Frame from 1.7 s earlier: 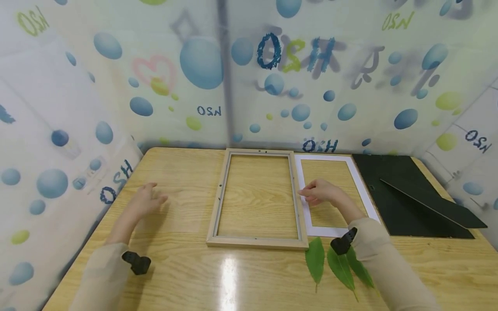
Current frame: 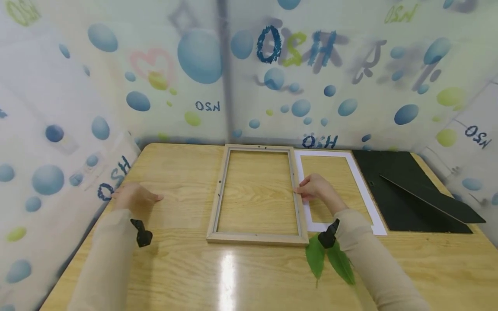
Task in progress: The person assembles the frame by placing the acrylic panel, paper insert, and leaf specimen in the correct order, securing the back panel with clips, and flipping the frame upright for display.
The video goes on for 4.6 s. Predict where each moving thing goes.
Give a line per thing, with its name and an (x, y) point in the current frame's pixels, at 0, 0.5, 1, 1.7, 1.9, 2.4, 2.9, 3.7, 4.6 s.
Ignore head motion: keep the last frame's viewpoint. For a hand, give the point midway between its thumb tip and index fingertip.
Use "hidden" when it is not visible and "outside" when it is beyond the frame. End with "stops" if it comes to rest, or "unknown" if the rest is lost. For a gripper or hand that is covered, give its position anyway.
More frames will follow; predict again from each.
clear acrylic panel: (171, 187) (163, 186) (156, 181) (156, 174) (172, 170) (209, 171) (231, 177) (254, 187) (257, 188)
left hand: (139, 193) (134, 193) (125, 173) (113, 171) (126, 173) (169, 179) (193, 185) (214, 190) (218, 190)

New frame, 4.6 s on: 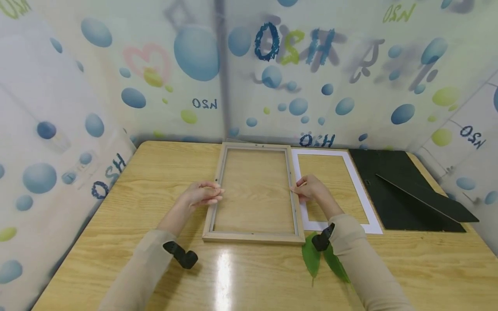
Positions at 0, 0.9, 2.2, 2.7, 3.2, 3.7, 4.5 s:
right hand: (290, 188) (290, 188) (290, 188) (290, 188) (290, 188) (304, 184) (347, 185)

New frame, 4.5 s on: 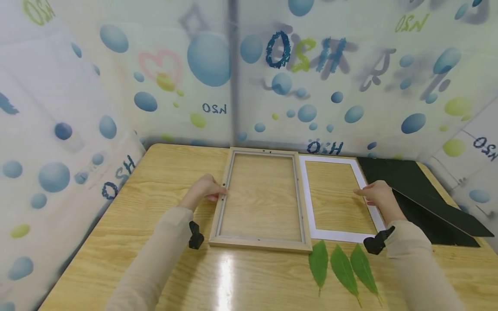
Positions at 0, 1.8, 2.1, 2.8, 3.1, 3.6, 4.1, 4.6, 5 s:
white paper mat insert: (341, 198) hidden hidden (348, 189) (355, 185) (345, 176) (311, 179) (285, 189) (272, 189)

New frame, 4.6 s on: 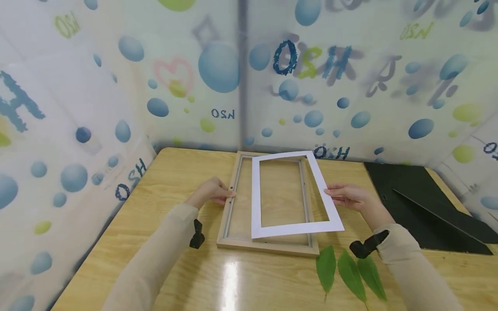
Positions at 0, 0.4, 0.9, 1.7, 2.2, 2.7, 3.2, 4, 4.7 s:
white paper mat insert: (291, 192) (279, 192) (274, 192) (269, 195) stops
green leaf: (371, 276) (371, 276) (371, 276) (371, 276) (371, 276) (371, 276) (371, 276) (369, 271) (359, 233)
right hand: (321, 190) (308, 193) (305, 195) (298, 201) (298, 202) (312, 204) (354, 240) (364, 252) (345, 220)

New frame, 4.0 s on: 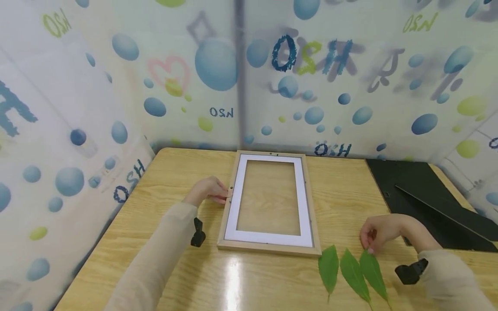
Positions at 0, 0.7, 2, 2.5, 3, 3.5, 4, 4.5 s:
green leaf: (373, 273) (362, 233) (292, 186) (274, 177) (260, 175) (256, 176) stops
right hand: (367, 252) (347, 219) (291, 175) (269, 167) (259, 166) (253, 168) (259, 166) (274, 167)

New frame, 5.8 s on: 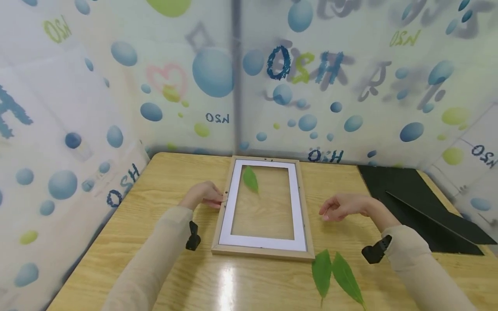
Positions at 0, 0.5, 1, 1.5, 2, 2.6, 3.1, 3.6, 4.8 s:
green leaf: (347, 277) (347, 277) (346, 277) (343, 264) (336, 242) (309, 212) (290, 194) (277, 181) (274, 181)
right hand: (319, 218) (336, 250) (341, 258) (344, 246) (337, 225) (313, 202) (295, 188) (281, 175) (280, 172)

